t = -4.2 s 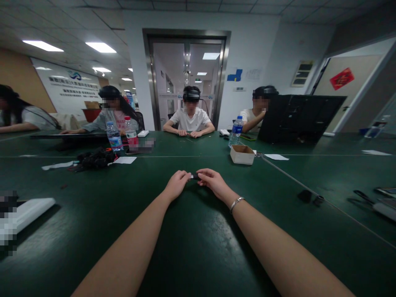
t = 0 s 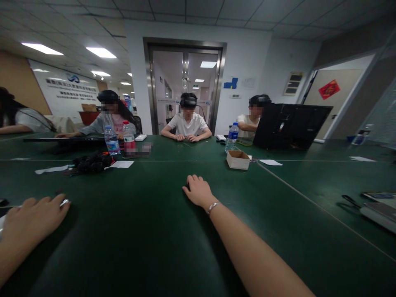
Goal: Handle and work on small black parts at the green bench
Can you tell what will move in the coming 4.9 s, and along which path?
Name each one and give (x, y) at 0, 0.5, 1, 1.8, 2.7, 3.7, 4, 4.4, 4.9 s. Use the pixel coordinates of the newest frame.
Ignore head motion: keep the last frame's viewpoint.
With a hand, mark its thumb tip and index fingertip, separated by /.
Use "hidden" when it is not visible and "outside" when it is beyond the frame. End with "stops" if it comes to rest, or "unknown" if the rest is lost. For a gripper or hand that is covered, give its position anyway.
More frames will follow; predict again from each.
small black USB stick with silver plug: hidden hidden hidden (188, 184) (184, 177) stops
right hand: (185, 187)/(189, 184) (184, 189)/(186, 184) (184, 189)/(186, 185) (195, 172)/(198, 174) (191, 183)/(189, 176) (193, 180)/(191, 173) stops

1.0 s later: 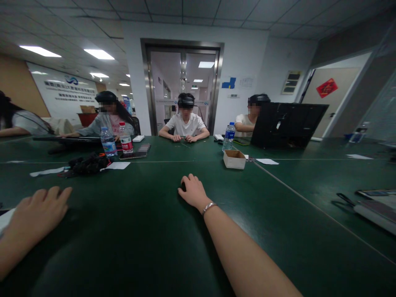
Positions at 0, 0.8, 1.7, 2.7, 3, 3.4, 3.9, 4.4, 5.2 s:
small black USB stick with silver plug: hidden (183, 185) (179, 177) stops
left hand: (70, 205)/(78, 197) (188, 186)/(188, 183) (183, 178)/(182, 175) (182, 175)/(181, 178) (182, 173)/(180, 183) (180, 171)/(179, 185) stops
right hand: (179, 189)/(181, 185) (190, 172)/(193, 174) (186, 183)/(184, 177) (187, 180)/(186, 173) (188, 180)/(186, 173) (186, 180)/(186, 173) (186, 178)/(186, 174) stops

